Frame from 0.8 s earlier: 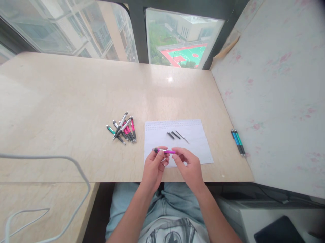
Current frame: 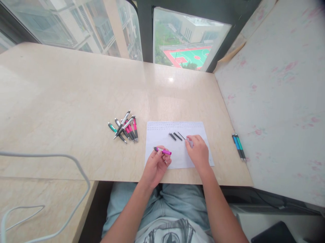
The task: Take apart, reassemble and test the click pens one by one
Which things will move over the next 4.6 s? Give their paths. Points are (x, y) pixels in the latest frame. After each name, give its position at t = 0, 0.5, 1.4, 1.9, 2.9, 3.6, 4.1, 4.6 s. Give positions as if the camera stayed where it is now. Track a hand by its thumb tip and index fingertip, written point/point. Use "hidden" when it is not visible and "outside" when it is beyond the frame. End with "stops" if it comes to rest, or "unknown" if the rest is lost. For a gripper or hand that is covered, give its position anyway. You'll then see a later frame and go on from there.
thin ink refill: (183, 137) (183, 137) (183, 137) (183, 137) (185, 139) (184, 141) (187, 155) (188, 156)
left hand: (162, 150)/(163, 150) (164, 150)/(165, 149) (169, 153)/(171, 153) (168, 153)/(171, 154) (156, 151)/(156, 150) (160, 150)/(160, 147) (166, 152)/(163, 148) (166, 153)/(163, 149)
right hand: (188, 140)/(186, 138) (189, 142)/(187, 141) (180, 158)/(178, 159) (179, 160)/(177, 161) (189, 144)/(188, 142) (196, 148)/(195, 149) (199, 160)/(198, 161) (202, 161)/(201, 162)

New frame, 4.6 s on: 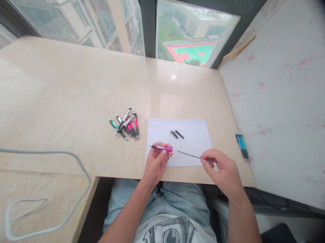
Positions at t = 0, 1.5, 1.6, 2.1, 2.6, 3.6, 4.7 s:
thin ink refill: (190, 155) (178, 155) stops
right hand: (204, 160)/(203, 162) (184, 137)/(181, 133) (183, 138)/(180, 136) (186, 141)/(186, 142) (198, 159)/(197, 158) (185, 159)/(184, 147) (203, 153)/(200, 153)

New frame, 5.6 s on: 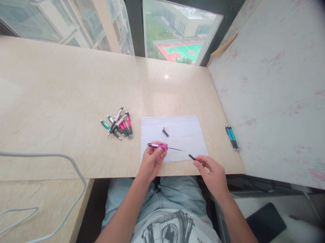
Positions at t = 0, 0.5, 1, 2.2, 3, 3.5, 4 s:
slim black inner pen tube: (193, 158) (188, 151) (192, 151) (176, 151) (174, 151) (176, 153) (177, 152)
left hand: (162, 148)/(160, 144) (162, 148)/(161, 145) (161, 148)/(159, 144) (165, 151)/(164, 147) stops
right hand: (196, 162)/(195, 160) (193, 155)/(192, 153) (198, 155)/(196, 153) (178, 153)/(177, 153) (179, 154)/(174, 156) (178, 153)/(177, 158) (178, 154)/(178, 150)

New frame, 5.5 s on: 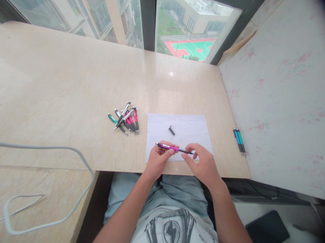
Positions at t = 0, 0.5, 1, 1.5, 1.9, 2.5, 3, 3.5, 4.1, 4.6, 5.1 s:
slim black inner pen tube: (185, 152) (185, 151) (180, 148) (181, 148) (184, 149) (182, 148) hidden hidden hidden hidden hidden
black rubber pen grip: (172, 131) (172, 131) (172, 131) (173, 133) (204, 154) (203, 150) (187, 150) (182, 148) (182, 147) (184, 149) (185, 150)
silver pen tip cone: (171, 126) (171, 126) (171, 126) (171, 126) (171, 126) (171, 126) (171, 126) (171, 126) (196, 151) (192, 151) (192, 153)
left hand: (176, 150)/(174, 147) (175, 150)/(174, 147) (168, 146)/(167, 143) (169, 147)/(168, 143) (173, 148)/(171, 144) (171, 146)/(169, 143) (175, 150)/(174, 146) (171, 147)/(170, 143) (172, 148)/(170, 144) (174, 148)/(172, 144) (175, 149)/(173, 144)
right hand: (185, 153)/(186, 151) (186, 152)/(186, 156) (194, 140)/(190, 143) (176, 136)/(175, 135) (207, 157)/(205, 153) (206, 154)/(204, 151) (188, 154)/(186, 152) (176, 131)/(175, 126) (199, 151)/(198, 149) (193, 153)/(190, 152) (192, 151)/(189, 160)

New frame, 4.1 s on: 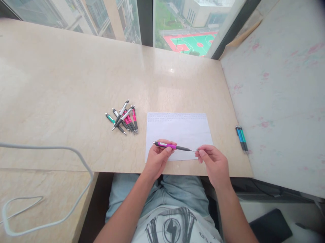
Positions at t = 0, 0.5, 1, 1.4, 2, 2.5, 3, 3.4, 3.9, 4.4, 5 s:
purple click pen barrel: (165, 145) (166, 146) (167, 146) (169, 146) (166, 145) (171, 141) (186, 145) (184, 144) (194, 141) (198, 139) (207, 136)
black rubber pen grip: (182, 148) (184, 150) (185, 151) (187, 152) (184, 149) (177, 160) (181, 158) (179, 154) (183, 156) (187, 152) (194, 147)
silver pen tip cone: (197, 151) (192, 151) (192, 153) (194, 154) (191, 151) (179, 167) (178, 165) (178, 163) (177, 161) (180, 157) (187, 151)
left hand: (172, 148)/(170, 144) (174, 149)/(172, 145) (175, 149)/(173, 144) (177, 150)/(175, 146) (173, 148)/(170, 144) (175, 149)/(171, 140) (183, 155)/(182, 151) (182, 152)/(179, 151) (174, 146)/(175, 144) (156, 141)/(158, 142) (156, 142)/(159, 143)
right hand: (200, 151)/(199, 149) (193, 153)/(191, 152) (192, 151)/(189, 160) (196, 146)/(191, 145) (191, 149)/(189, 155) (183, 158)/(179, 157) (178, 159)/(178, 147) (175, 160)/(174, 147) (187, 152)/(200, 131) (192, 148)/(207, 130) (200, 143)/(217, 129)

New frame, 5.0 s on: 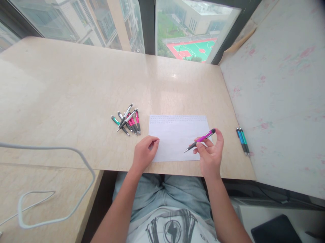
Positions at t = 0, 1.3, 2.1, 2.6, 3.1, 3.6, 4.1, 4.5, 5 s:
purple click pen barrel: (206, 136) (207, 133) (193, 124) (191, 124) (193, 123) (192, 123) (204, 123) (200, 117) (191, 115)
black rubber pen grip: (192, 146) (193, 143) (181, 122) (179, 122) (181, 122) (181, 122) (188, 119) (188, 126) (188, 129)
silver pen tip cone: (186, 151) (187, 146) (176, 122) (175, 122) (176, 122) (176, 123) (182, 119) (184, 130) (187, 135)
right hand: (199, 143)/(216, 130) (197, 136)/(200, 134) (178, 118)/(178, 123) (177, 118)/(178, 125) (178, 118)/(179, 125) (178, 118)/(180, 126) (196, 112)/(186, 119) (191, 112)/(195, 107) (192, 114)/(187, 109)

